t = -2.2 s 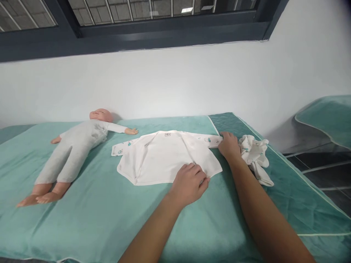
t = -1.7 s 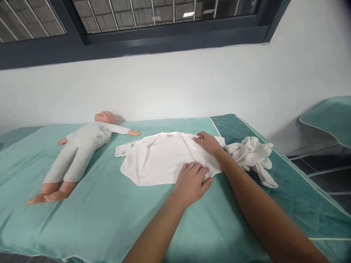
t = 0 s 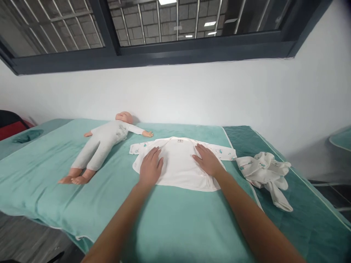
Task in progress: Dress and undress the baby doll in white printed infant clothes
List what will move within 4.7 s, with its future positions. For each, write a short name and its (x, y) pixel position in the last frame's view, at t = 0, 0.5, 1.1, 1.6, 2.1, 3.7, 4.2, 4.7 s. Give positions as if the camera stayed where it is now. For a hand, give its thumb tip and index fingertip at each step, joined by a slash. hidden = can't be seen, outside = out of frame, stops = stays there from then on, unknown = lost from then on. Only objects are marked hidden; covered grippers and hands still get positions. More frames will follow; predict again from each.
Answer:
baby doll: (108, 137) (108, 137) (108, 136) (170, 143) (183, 154) (186, 154) stops
white printed baby shirt: (180, 164) (180, 164) (180, 164) (180, 164) (180, 164) (164, 167) (162, 166) (163, 162)
left hand: (162, 159)/(162, 151) (98, 144)/(92, 141) (102, 133)/(107, 139) (156, 139)/(161, 139) (169, 151)/(171, 152) (146, 145)/(146, 145) (151, 142)/(153, 145) (155, 144)/(150, 143)
right hand: (194, 156)/(195, 148) (137, 130)/(143, 124) (117, 119)/(118, 119) (168, 118)/(179, 114) (184, 128)/(191, 120) (153, 145)/(163, 146) (156, 145)/(159, 143) (202, 138)/(202, 136)

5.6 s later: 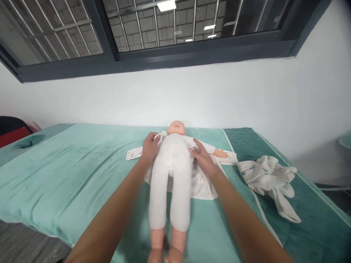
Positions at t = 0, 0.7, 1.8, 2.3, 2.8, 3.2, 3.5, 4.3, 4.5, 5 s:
baby doll: (173, 156) (173, 155) (170, 156) (168, 157) (170, 158) (169, 165) stops
white printed baby shirt: (175, 164) (176, 162) (190, 169) (190, 161) (190, 159) (180, 156) (173, 157) (170, 158) (171, 158) (169, 159)
left hand: (160, 137)/(160, 139) (170, 140)/(171, 140) (196, 143)/(198, 142) (185, 146)/(189, 146) (193, 147)/(196, 141) (186, 138)/(188, 138) (170, 134)/(174, 134) (150, 185)/(152, 170) (150, 182)/(153, 172) (144, 182)/(146, 179)
right hand: (190, 148)/(194, 139) (187, 151)/(191, 141) (205, 153)/(214, 156) (226, 136)/(232, 144) (206, 139)/(200, 140) (193, 152)/(186, 143) (194, 154)/(185, 150) (190, 179)/(192, 173) (195, 180)/(197, 174) (194, 179)/(193, 169)

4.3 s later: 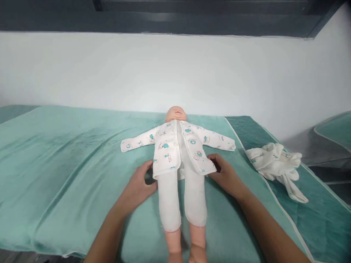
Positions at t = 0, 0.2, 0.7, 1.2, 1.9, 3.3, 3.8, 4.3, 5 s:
left hand: (159, 179)/(159, 162) (159, 177)/(159, 164) (151, 177)/(153, 173) (152, 178)/(151, 178) (157, 178)/(156, 174) (153, 179)/(155, 172) (145, 177)/(152, 166) (145, 176)/(155, 175) (159, 148)/(165, 150)
right hand: (203, 169)/(204, 163) (208, 170)/(208, 164) (210, 170)/(209, 159) (198, 176)/(192, 162) (197, 178)/(187, 164) (210, 178)/(210, 164) (184, 139)/(187, 136) (178, 125)/(181, 130) (208, 140)/(204, 145)

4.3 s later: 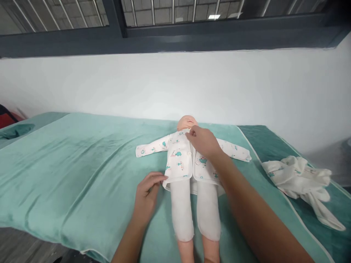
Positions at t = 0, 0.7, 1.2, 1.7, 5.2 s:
baby doll: (191, 164) (191, 164) (195, 154) (198, 147) hidden
white printed baby shirt: (190, 156) (193, 156) (195, 148) (198, 141) hidden
left hand: (160, 181)/(169, 180) (173, 154)/(178, 156) (183, 142)/(186, 143) (185, 135)/(189, 136) unknown
right hand: (191, 133)/(194, 138) (221, 150)/(217, 153) (219, 147)/(212, 151) unknown

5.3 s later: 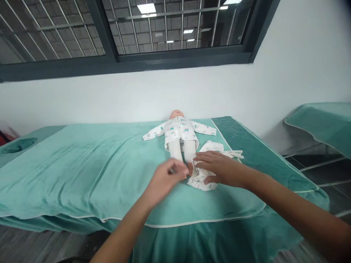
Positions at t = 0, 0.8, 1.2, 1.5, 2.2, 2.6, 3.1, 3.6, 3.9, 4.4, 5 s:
white printed baby pants: (207, 168) (205, 146) (184, 178) (182, 174) (180, 167) (178, 159) (179, 159) (185, 163) (185, 159) (186, 163) (182, 164)
left hand: (190, 177)/(188, 177) outside (176, 136)/(173, 126) (171, 123)/(161, 133) (183, 127)/(186, 128) (182, 133)/(186, 128) (179, 141)/(183, 135) (184, 144)/(189, 142) (182, 141)/(186, 137) (189, 147)/(191, 143) (189, 148)/(189, 145)
right hand: (205, 180)/(197, 169) (205, 128)/(212, 130) (176, 127)/(180, 127) (181, 149)/(185, 146) (179, 132)/(182, 140) (184, 132)/(175, 141) (187, 129)/(179, 129) (190, 129)/(182, 130) (191, 131)/(181, 134) (193, 137)/(184, 138) (194, 146)/(185, 150)

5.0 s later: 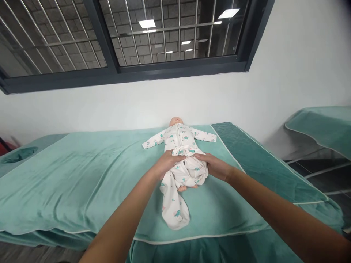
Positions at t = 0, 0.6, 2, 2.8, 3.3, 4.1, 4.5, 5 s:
white printed baby pants: (182, 175) (185, 190) (189, 191) (184, 178) (184, 170) (176, 168) (178, 171) (179, 168)
left hand: (189, 158)/(189, 154) (190, 172)/(190, 177) (199, 176)/(198, 175) (194, 157)/(192, 158) (189, 150)/(186, 152) (174, 146)/(173, 151) (173, 143)/(172, 152) (179, 155)/(179, 153)
right hand: (194, 156)/(186, 160) (194, 173)/(190, 171) (202, 177)/(197, 171) (202, 160)/(203, 163) (199, 154)/(201, 157) (175, 157)/(179, 161) (174, 158)/(178, 160) (178, 148)/(181, 150)

